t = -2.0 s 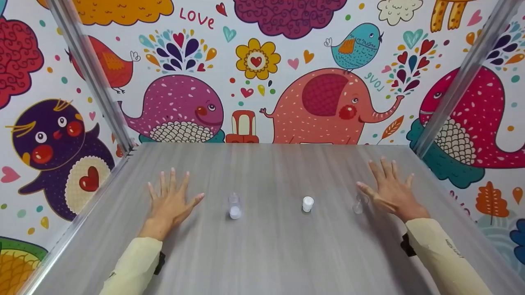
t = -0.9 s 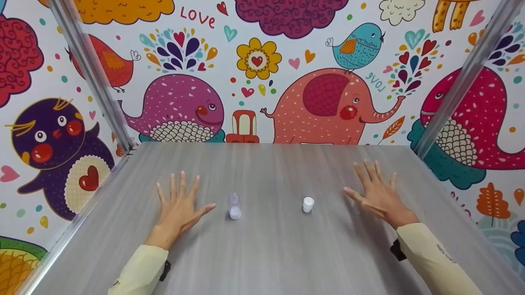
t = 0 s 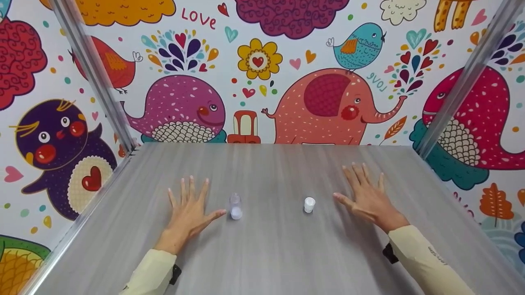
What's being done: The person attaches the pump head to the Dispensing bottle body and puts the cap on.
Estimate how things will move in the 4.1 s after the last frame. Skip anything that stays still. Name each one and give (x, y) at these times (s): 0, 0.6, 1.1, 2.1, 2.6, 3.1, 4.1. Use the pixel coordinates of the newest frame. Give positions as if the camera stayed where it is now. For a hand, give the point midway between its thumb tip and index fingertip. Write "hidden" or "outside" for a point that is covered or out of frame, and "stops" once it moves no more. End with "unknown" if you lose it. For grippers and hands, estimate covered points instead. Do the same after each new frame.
left hand: (216, 199) (223, 200) (230, 202) (235, 204) (235, 203) (238, 203) (240, 208)
right hand: (338, 186) (329, 190) (323, 191) (320, 193) (315, 195) (311, 200) (305, 207)

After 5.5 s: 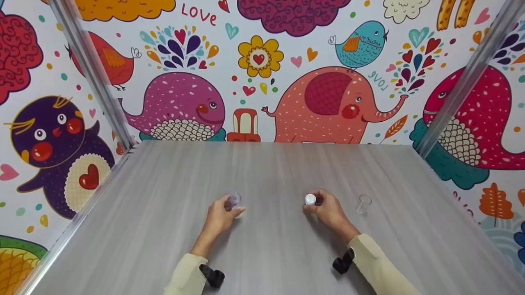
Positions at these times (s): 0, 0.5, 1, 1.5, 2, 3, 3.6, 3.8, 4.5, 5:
white pump head: (310, 200) (308, 196) (305, 192) (303, 190) (299, 186) (290, 181) (283, 177) (280, 177) (270, 175) (266, 177)
right hand: (307, 206) (305, 202) (304, 198) (302, 196) (297, 191) (285, 186) (281, 184) (278, 184) (267, 182) (262, 182)

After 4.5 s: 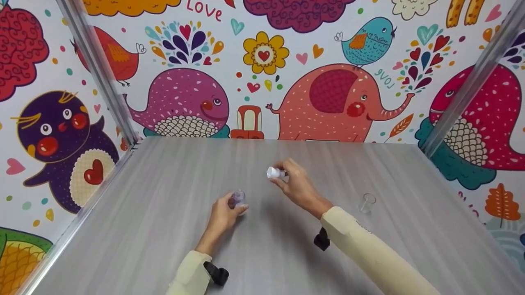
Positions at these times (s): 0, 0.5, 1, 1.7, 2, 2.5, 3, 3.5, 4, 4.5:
white pump head: (274, 173) (270, 174) (259, 177) (252, 182) (247, 185) (242, 187) (239, 189) (237, 193) hidden hidden
right hand: (271, 179) (266, 179) (254, 182) (249, 188) (245, 191) (239, 192) (238, 192) (237, 194) (235, 196) (234, 199)

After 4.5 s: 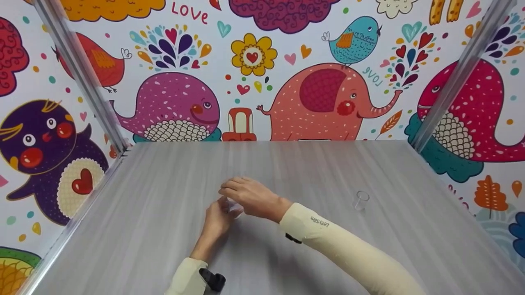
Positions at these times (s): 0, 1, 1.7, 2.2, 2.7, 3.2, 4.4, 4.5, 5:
right hand: (228, 203) (227, 192) (227, 196) (227, 197) (229, 192) stops

